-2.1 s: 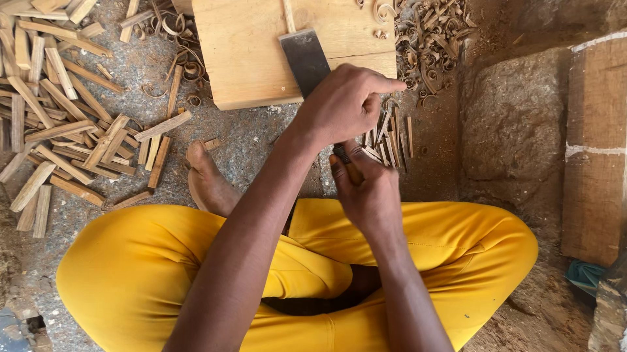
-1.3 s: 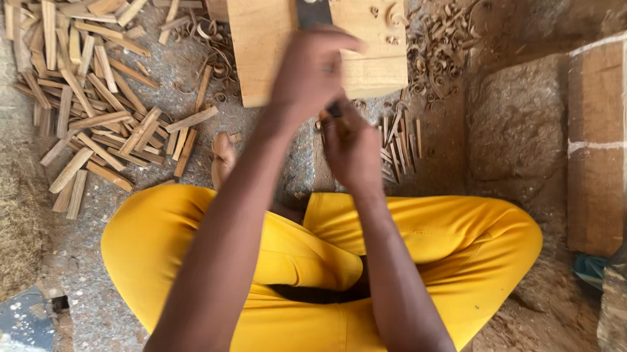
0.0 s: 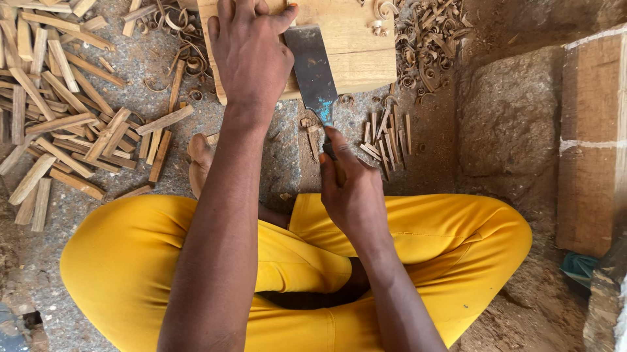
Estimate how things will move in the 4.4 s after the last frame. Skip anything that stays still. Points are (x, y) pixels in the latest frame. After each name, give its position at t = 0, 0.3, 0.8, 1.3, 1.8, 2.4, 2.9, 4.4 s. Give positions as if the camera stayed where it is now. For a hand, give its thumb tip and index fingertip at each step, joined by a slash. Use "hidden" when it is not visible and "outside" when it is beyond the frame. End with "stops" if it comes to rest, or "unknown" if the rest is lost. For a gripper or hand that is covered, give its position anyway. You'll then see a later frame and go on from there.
wide flat chisel with blue paint mark: (320, 96) (319, 85) (306, 48) (337, 102) (323, 99) (317, 94) (304, 54) (312, 97)
left hand: (273, 42)/(289, 10) (281, 58)/(299, 38) (268, 45)/(290, 11) (264, 42)/(288, 9) (274, 39)/(287, 12) (280, 63)/(300, 37) (274, 56)/(293, 22) (263, 42)/(284, 11)
right hand: (327, 158)/(328, 129) (320, 146)/(324, 118) (306, 113)/(312, 81) (343, 164)/(349, 139) (330, 163)/(334, 136) (323, 156)/(327, 126) (305, 117)/(309, 91) (321, 160)/(325, 130)

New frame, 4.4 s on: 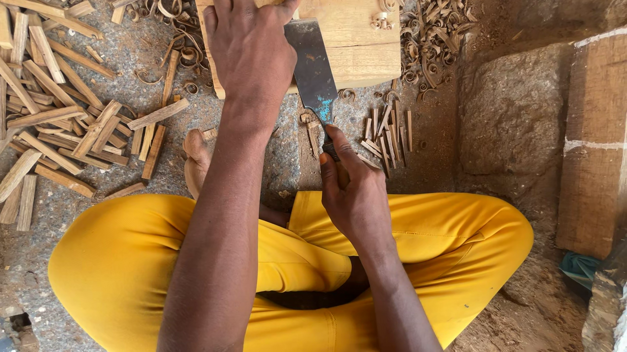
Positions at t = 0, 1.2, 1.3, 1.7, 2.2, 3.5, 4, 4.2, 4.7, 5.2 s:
wide flat chisel with blue paint mark: (318, 91) (328, 95) (325, 92) (323, 88) (322, 89) (329, 104) (321, 95) (320, 92) (319, 89) (305, 38)
left hand: (265, 31)/outside (271, 40)/outside (273, 37)/outside (271, 36)/outside (286, 64)/(311, 35) (266, 30)/outside (269, 27)/outside (271, 25)/outside (269, 32)/(293, 0) (269, 31)/outside
right hand: (327, 157)/(331, 126) (333, 161)/(340, 133) (333, 159)/(339, 130) (329, 155)/(335, 125) (325, 154)/(331, 124) (334, 170)/(341, 142) (325, 157)/(334, 127) (325, 157)/(334, 127) (325, 154)/(330, 124) (305, 108)/(313, 78)

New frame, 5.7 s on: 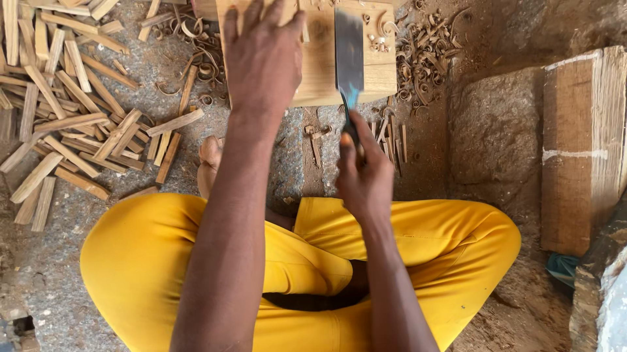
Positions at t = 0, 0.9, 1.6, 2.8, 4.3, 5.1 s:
wide flat chisel with blue paint mark: (350, 80) (342, 104) (328, 100) (332, 96) (338, 108) (330, 96)
left hand: (292, 45)/(298, 16) (302, 40)/(311, 20) (283, 52)/outside (282, 47)/outside (279, 39)/(305, 13) (283, 44)/(300, 18)
right hand: (345, 138)/(352, 114) (340, 163)/(349, 138) (332, 160)/(339, 133) (339, 149)/(345, 127) (343, 173)/(353, 139) (334, 158)/(343, 129)

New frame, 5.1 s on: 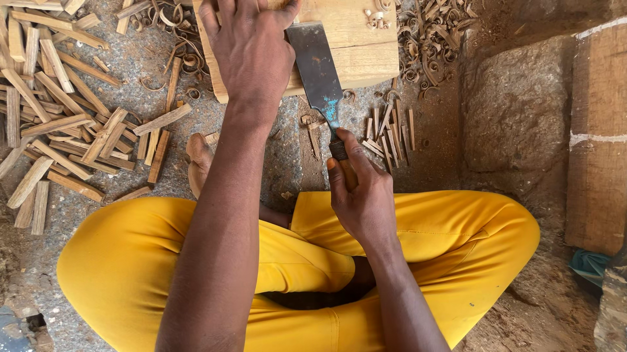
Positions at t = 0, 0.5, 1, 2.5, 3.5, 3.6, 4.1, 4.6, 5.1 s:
thin pale wooden stick: hidden hidden (291, 3) (296, 15) (295, 17) (294, 16) (293, 17) (294, 16) (294, 11)
left hand: (275, 34)/(290, 3) (272, 31)/(289, 0) (293, 79)/(313, 43) (257, 39)/outside (265, 45)/outside (263, 43)/outside (266, 45)/outside (263, 47)/outside (369, 91)/(391, 101)
right hand: (332, 161)/(340, 129) (334, 159)/(338, 127) (326, 157)/(331, 121) (334, 166)/(341, 134) (329, 168)/(335, 137) (328, 164)/(333, 133) (343, 154)/(348, 128) (343, 155)/(349, 128) (331, 164)/(337, 137)

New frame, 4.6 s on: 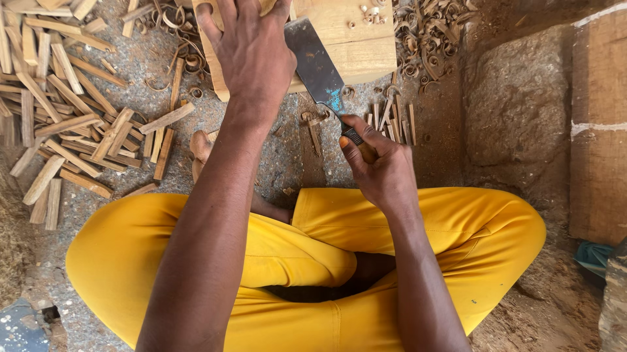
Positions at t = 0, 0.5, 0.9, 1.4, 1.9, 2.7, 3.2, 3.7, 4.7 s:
wide flat chisel with blue paint mark: (326, 85) (312, 84) (302, 39) (347, 55) (328, 82) (323, 86) (323, 84) (322, 81) (320, 74)
left hand: (263, 40)/outside (368, 81)/(390, 91) (352, 35)/(370, 44) outside (266, 20)/outside (267, 19)/outside (273, 17)/outside unknown
right hand: (343, 144)/(348, 118) (330, 153)/(336, 127) (305, 98)/(309, 67) (353, 122)/(356, 99) (337, 147)/(344, 120) (332, 150)/(340, 123) (332, 148)/(339, 121) (333, 146)/(339, 120) (330, 135)/(332, 110)

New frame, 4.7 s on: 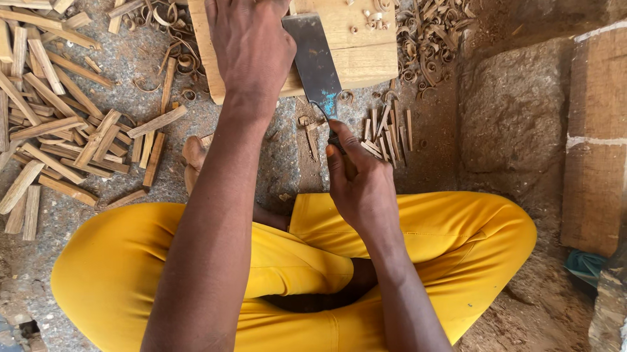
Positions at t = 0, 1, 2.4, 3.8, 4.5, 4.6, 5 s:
wide flat chisel with blue paint mark: (322, 86) (311, 53) (329, 103) (305, 51) (340, 103) stops
thin pale wooden stick: (292, 7) hidden (290, 20) hidden hidden hidden hidden
left hand: (268, 28)/outside (285, 68)/(300, 32) (259, 39)/(283, 7) (296, 46)/(306, 19) (290, 42)/(283, 15) (285, 43)/(287, 16) (290, 46)/(298, 16)
right hand: (332, 149)/(334, 123) (316, 124)/(323, 96) (337, 168)/(345, 141) (308, 120)/(316, 93) (340, 169)/(351, 143) stops

